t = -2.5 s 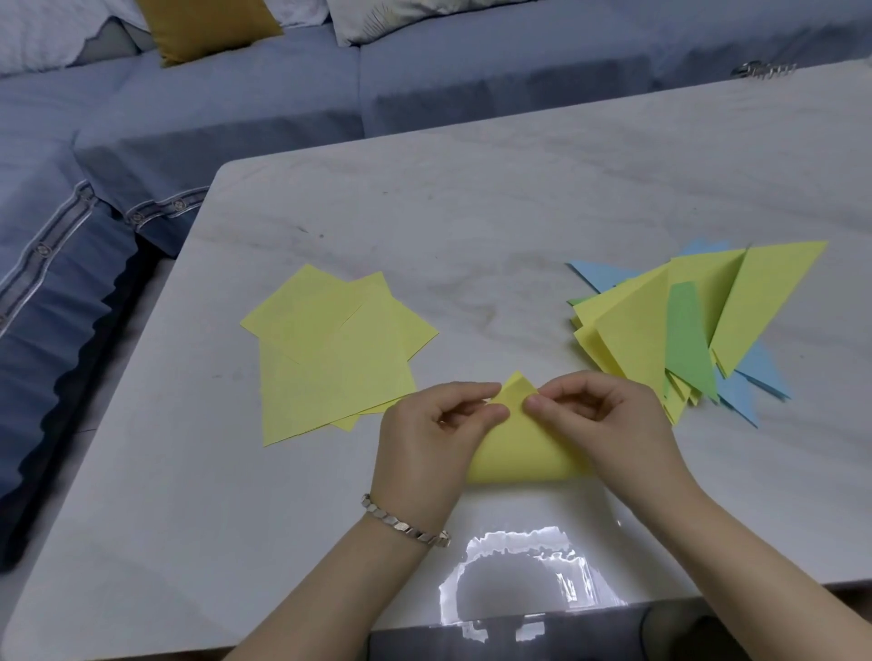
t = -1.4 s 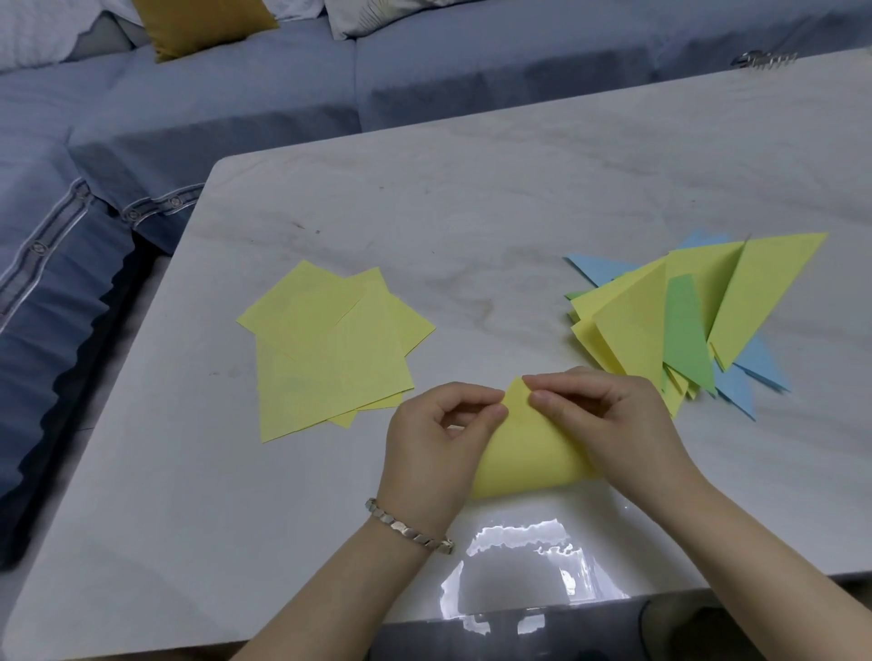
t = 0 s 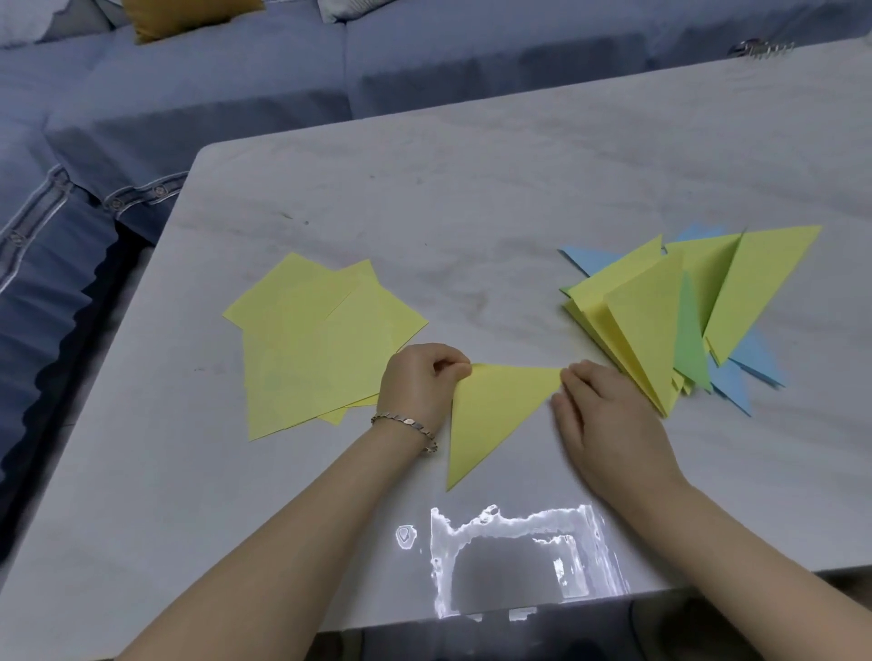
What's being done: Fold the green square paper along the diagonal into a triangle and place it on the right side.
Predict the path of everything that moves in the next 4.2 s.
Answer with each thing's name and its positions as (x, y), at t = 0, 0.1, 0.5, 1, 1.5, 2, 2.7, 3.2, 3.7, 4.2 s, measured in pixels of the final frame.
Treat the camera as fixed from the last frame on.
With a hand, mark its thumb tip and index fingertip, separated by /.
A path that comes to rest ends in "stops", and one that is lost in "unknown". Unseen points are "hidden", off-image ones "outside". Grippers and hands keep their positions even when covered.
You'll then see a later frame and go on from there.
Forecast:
yellow paper square: (493, 406) (491, 408) (493, 407) (566, 345) (648, 297) (638, 300) stops
large yellow paper square: (317, 354) (317, 354) (317, 354) (317, 354) (317, 354) (306, 344) (460, 408) (456, 432) (512, 469) (523, 468)
left hand: (460, 362)/(467, 366) (460, 362)/(467, 365) (462, 361)/(466, 365) (460, 345)/(468, 335) (384, 367)/(357, 330) (337, 369)/(332, 385) (370, 420)/(400, 426) (417, 395)/(439, 375) (522, 431)/(497, 443) (509, 415)/(520, 400)
right hand: (563, 391)/(570, 378) (552, 403)/(560, 386) (443, 528)/(443, 491) (608, 364)/(576, 342) (621, 386)/(616, 344) (531, 431)/(501, 414) (554, 441)/(538, 433) (521, 474)/(507, 473) (511, 414)/(522, 421) (527, 415)/(532, 394)

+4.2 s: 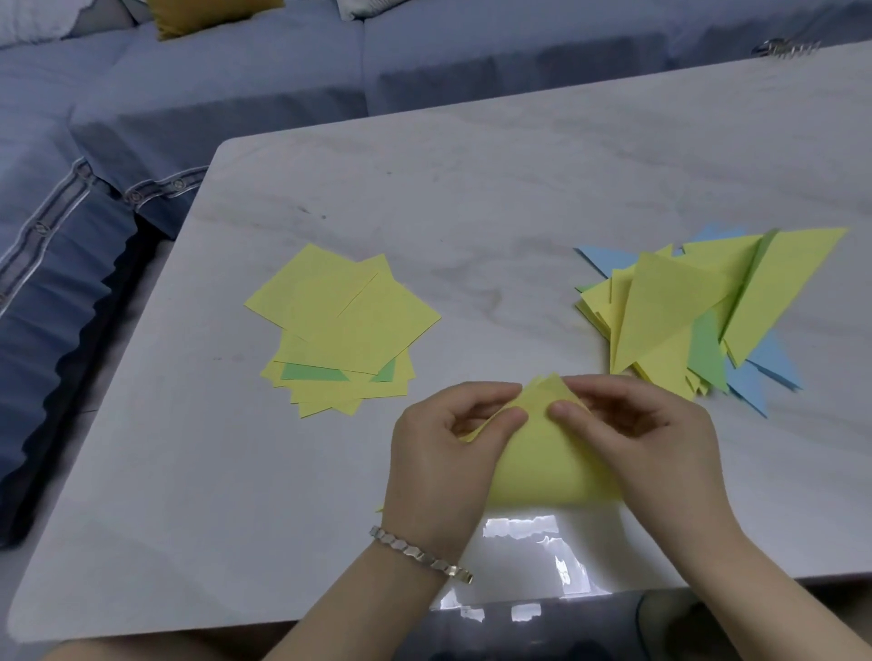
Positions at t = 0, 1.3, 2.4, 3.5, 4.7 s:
large yellow paper square: (538, 459) (546, 462) (480, 382) (479, 383) (650, 317)
left hand: (525, 408)/(537, 392) (523, 410)/(552, 392) (465, 342)/(462, 337) (464, 342)/(460, 336) (401, 356)/(376, 315)
right hand: (543, 408)/(549, 386) (550, 400)/(541, 376) (478, 402)/(473, 402) (513, 424)/(523, 407) (645, 357)/(656, 320)

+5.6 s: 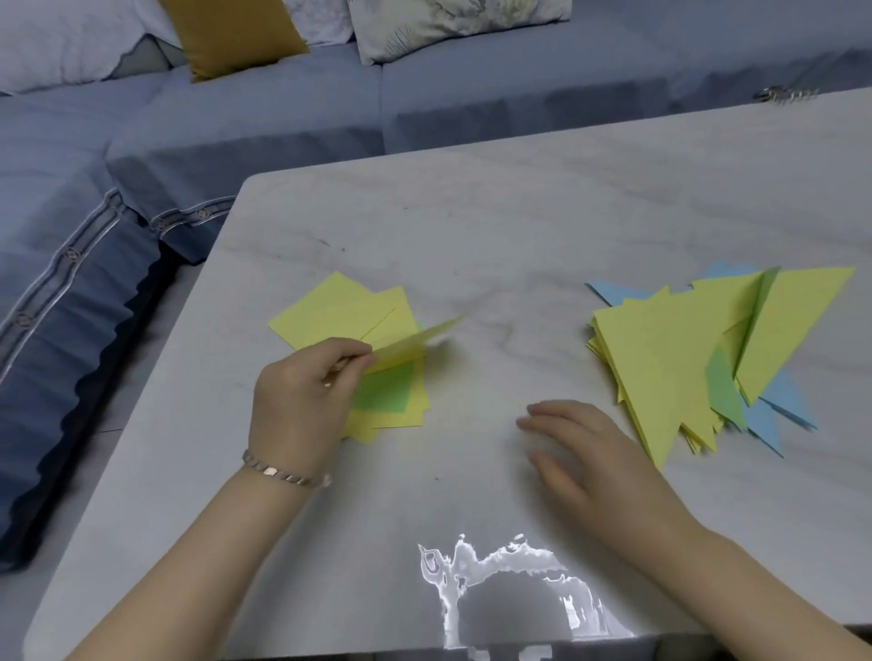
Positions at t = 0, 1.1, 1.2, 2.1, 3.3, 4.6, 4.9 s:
yellow paper square: (388, 352) (490, 436) (481, 436) (531, 478) (544, 464) (543, 478) (525, 451)
left hand: (374, 356)/(378, 351) (386, 415)/(383, 408) (434, 402)/(428, 424) (505, 462)/(520, 460) (530, 419)/(533, 403) (534, 422)/(541, 405) (515, 402)/(518, 402)
right hand: (532, 446)/(515, 412) (562, 453)/(544, 447) (551, 469)/(535, 465) (533, 442)/(545, 441) (551, 432)/(560, 412) (549, 433)/(551, 418) (545, 403)/(539, 395)

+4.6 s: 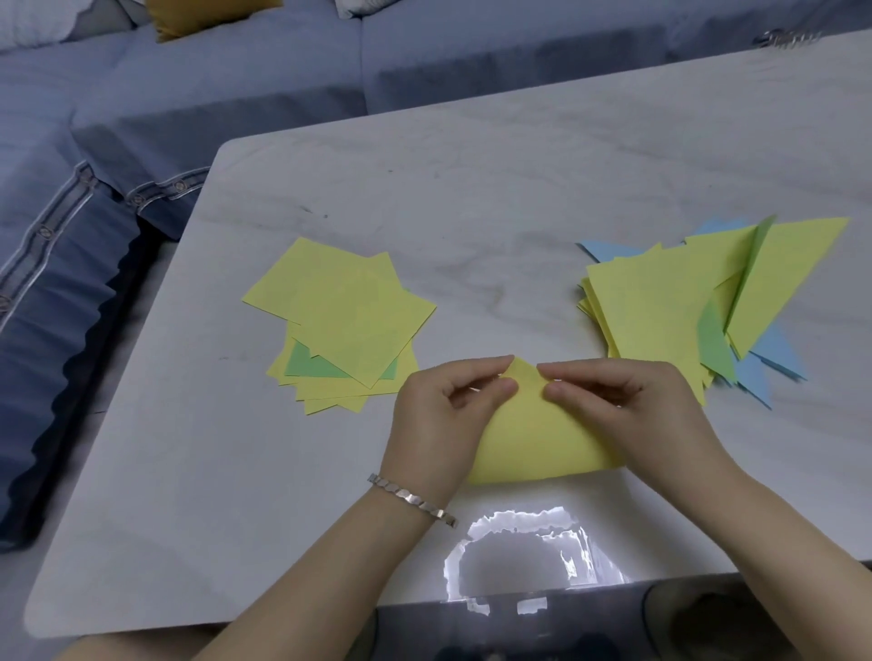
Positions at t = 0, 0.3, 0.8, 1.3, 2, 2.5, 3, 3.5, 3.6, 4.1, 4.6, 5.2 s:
yellow paper square: (529, 433) (513, 410) (488, 374) (484, 372) (651, 249) (670, 264) stops
yellow paper square: (368, 324) (368, 324) (368, 324) (368, 324) (368, 324) (350, 303) (508, 356) (501, 417) (502, 400) (521, 395) (536, 399) (541, 432)
left hand: (522, 380)/(527, 362) (504, 363)/(505, 362) (459, 347)/(461, 345) (459, 347)/(462, 345) (437, 342)/(413, 307) (366, 339)/(368, 338) (443, 360)/(471, 343) (476, 364)/(478, 359) (478, 354)/(480, 349) (490, 360)/(513, 330) (531, 368)/(523, 345) (528, 376)/(529, 357)
right hand: (537, 391)/(538, 375) (534, 362)/(528, 355) (466, 459)/(456, 451) (526, 373)/(550, 357) (641, 292)/(629, 269) (578, 379)/(558, 371) (543, 359)/(510, 333) (546, 414)/(517, 407) (549, 420)/(524, 411) (552, 388)/(565, 405) (552, 383)/(563, 397) (539, 376)/(557, 377)

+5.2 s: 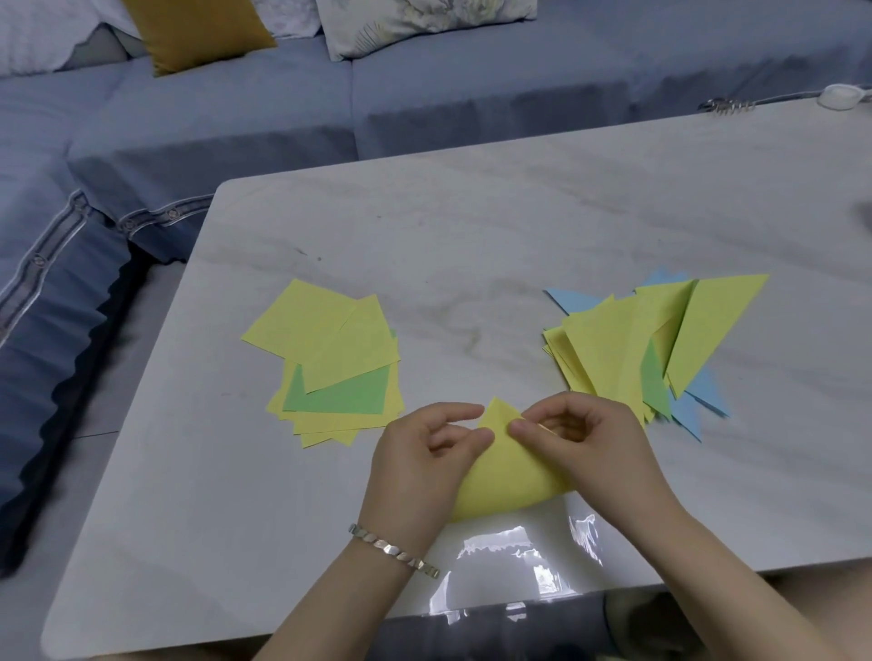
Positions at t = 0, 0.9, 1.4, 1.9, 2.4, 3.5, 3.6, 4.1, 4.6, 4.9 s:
yellow paper square: (504, 470) (508, 472) (480, 412) (483, 411) (476, 414) (632, 341) stops
yellow paper square: (350, 346) (350, 346) (350, 346) (350, 346) (350, 346) (342, 330) (339, 324) (461, 419) (462, 418) (455, 452)
left hand: (494, 425)/(493, 411) (498, 422)/(499, 417) (465, 387)/(462, 386) (459, 389)/(456, 387) (454, 389)/(451, 387) (346, 358)/(361, 325) (332, 359)/(348, 324) (405, 394)/(440, 393) (404, 409)/(419, 402) (435, 407)/(442, 397)
right hand: (503, 424)/(516, 426) (504, 420)/(510, 413) (490, 437)/(490, 439) (455, 494)/(448, 481) (514, 426)/(535, 409) (545, 424)/(527, 422) (536, 433)/(518, 434) (507, 423)/(521, 358) (511, 454)/(493, 431) (511, 461)/(486, 463)

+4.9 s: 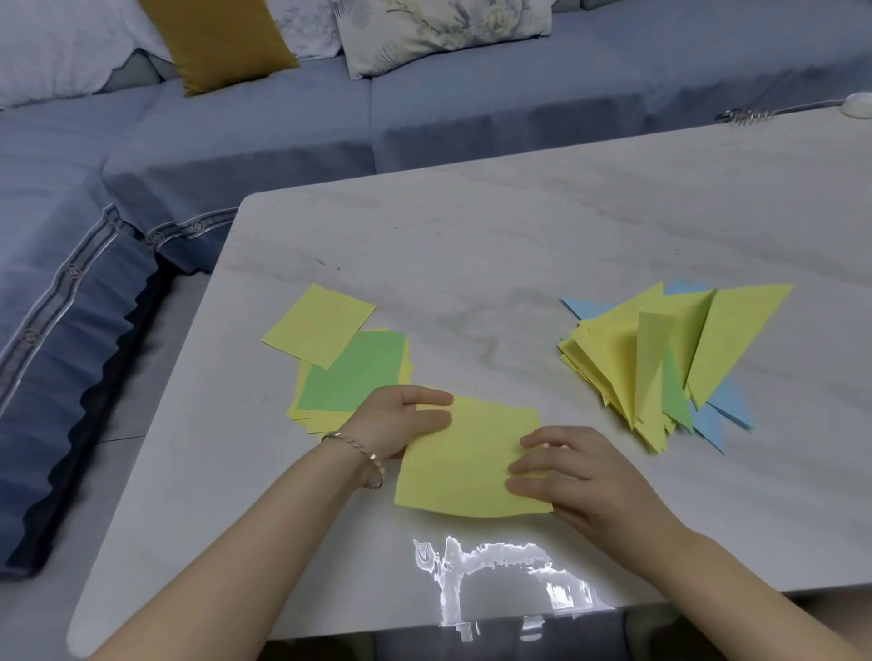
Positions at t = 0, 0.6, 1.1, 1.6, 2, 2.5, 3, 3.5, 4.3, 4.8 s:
yellow paper square: (474, 458) (518, 466) (530, 481) (531, 480) (531, 482) (515, 436) (515, 426) (514, 426) (512, 428) (637, 333)
left hand: (453, 414)/(459, 405) (500, 418)/(518, 394) (518, 433)/(525, 418) (510, 432)/(521, 415) (509, 436)/(519, 418) (508, 398)/(506, 396) (489, 398)/(491, 399) (487, 401)/(490, 402) (485, 399)/(490, 400) (466, 393)/(460, 380)
right hand: (530, 470)/(504, 471) (528, 428)/(527, 440) (525, 438)/(538, 443) (532, 433)/(532, 420) (532, 438)/(529, 421) (518, 394)/(510, 393) (482, 498)/(475, 491) (488, 505)/(479, 493) (560, 436)/(589, 433) (629, 372)/(623, 343)

